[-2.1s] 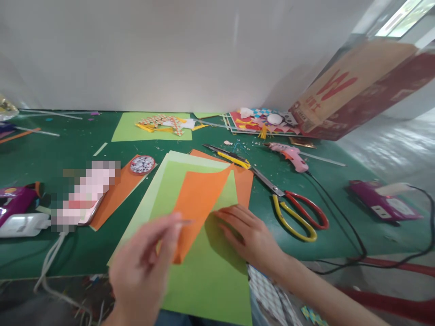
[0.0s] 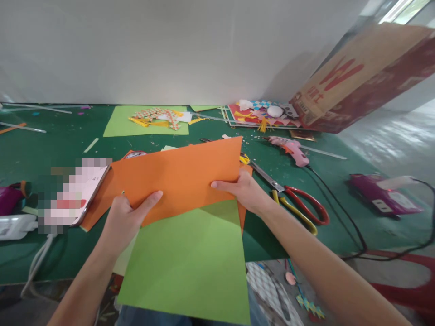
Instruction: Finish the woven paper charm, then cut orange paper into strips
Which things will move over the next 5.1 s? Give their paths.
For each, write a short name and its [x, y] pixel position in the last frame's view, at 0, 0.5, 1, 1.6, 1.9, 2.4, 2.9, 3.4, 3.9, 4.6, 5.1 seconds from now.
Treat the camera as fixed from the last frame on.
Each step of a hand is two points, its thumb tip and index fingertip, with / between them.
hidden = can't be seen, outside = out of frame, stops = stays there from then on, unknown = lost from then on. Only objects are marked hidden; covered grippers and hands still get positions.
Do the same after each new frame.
orange paper sheet: [182, 179] [181, 189] [177, 176] [187, 171] [188, 172] [189, 182] [187, 181] [188, 185] [188, 186] [190, 189] [191, 190]
right hand: [211, 184]/[208, 173] [214, 177]/[208, 160] [261, 151]/[216, 164] [224, 169]/[246, 187] [224, 169]/[235, 182] [232, 169]/[258, 196] [223, 188]/[247, 194] [207, 210]/[202, 211] [212, 214]/[212, 213] [237, 199]/[233, 195] [244, 194]/[236, 192]

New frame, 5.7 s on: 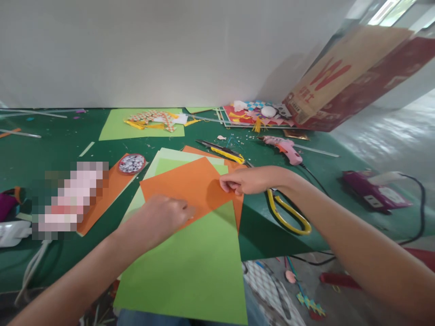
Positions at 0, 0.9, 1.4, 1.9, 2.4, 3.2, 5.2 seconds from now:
orange paper sheet: [187, 190] [187, 191] [185, 194] [184, 190] [184, 190] [186, 192] [158, 229]
bright green paper sheet: [189, 244] [189, 244] [189, 244] [189, 244] [189, 244] [189, 244] [266, 150]
left hand: [177, 213]/[182, 218] [170, 221]/[181, 223] [166, 236]/[176, 224] [165, 238]/[173, 224] [165, 239]/[171, 226] [165, 238]/[175, 223] [162, 225]/[174, 219]
right hand: [244, 190]/[231, 193] [244, 191]/[231, 194] [245, 193]/[231, 195] [192, 227]/[178, 232] [184, 233]/[171, 238] [225, 209]/[208, 215] [340, 132]/[352, 173]

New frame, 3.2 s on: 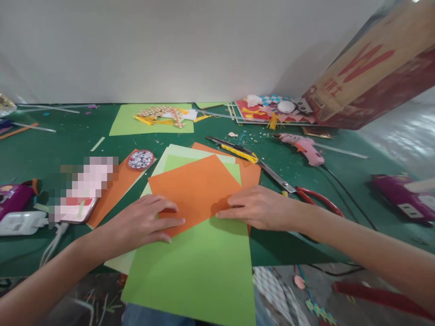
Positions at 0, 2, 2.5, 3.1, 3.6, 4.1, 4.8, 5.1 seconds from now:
orange paper sheet: [196, 190] [166, 225] [163, 216] stops
bright green paper sheet: [194, 244] [299, 147] [226, 170] [204, 160] [201, 175] [196, 194] [212, 212] [209, 198]
left hand: [172, 235]/[183, 221] [170, 222]/[182, 217] [158, 181]/[171, 181] [171, 154]/[169, 160] [162, 153]/[150, 133] [173, 160]/[165, 144] [166, 151]/[173, 148] [178, 163]/[186, 161]
right hand: [236, 209]/[217, 214] [400, 127]/[415, 179] unknown

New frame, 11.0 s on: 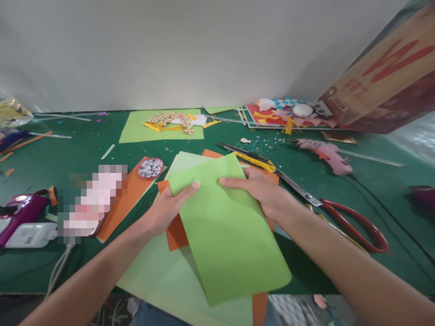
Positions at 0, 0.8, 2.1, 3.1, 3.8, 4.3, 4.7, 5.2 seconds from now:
bright green paper sheet: [226, 226] [225, 226] [222, 226] [209, 218] [203, 212] [201, 205] [199, 202] [195, 196]
left hand: [203, 180]/[205, 178] [203, 180]/[205, 177] [201, 180]/[204, 177] [185, 169]/[190, 168] [178, 165]/[179, 162] [174, 162]/[175, 156] [171, 160]/[171, 156] [168, 159]/[168, 156]
right hand: [216, 182]/[217, 177] [216, 181]/[216, 178] [216, 181]/[217, 178] [220, 174]/[226, 186] [219, 180]/[223, 195] [220, 188]/[232, 203] [221, 188]/[230, 206] [223, 190]/[242, 209]

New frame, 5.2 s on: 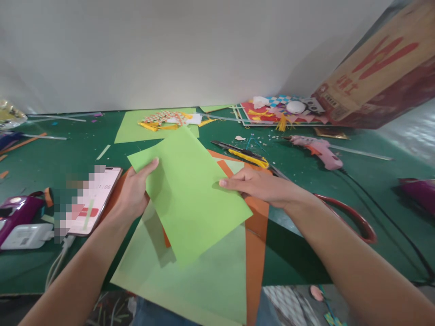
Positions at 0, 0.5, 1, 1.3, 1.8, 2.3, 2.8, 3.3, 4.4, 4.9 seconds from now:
bright green paper sheet: [189, 193] [180, 185] [178, 183] [178, 184] [200, 214] [203, 217] [204, 225] [206, 228] [206, 217] [204, 193]
left hand: [162, 158]/[162, 155] [153, 154]/[152, 152] [150, 154]/[152, 151] [151, 155]/[153, 152] [177, 170]/[178, 169] [180, 172]/[184, 170] [185, 177]/[188, 175] [188, 180]/[191, 177] [191, 186]/[193, 185] [193, 188]/[196, 185]
right hand: [215, 187]/[234, 204] [217, 191]/[243, 209] [220, 197]/[248, 201] [221, 200]/[247, 204] [213, 177]/[229, 194] [216, 172]/[219, 190] [216, 166]/[222, 184] [219, 162]/[220, 181] [215, 172]/[217, 174] [217, 168]/[214, 164]

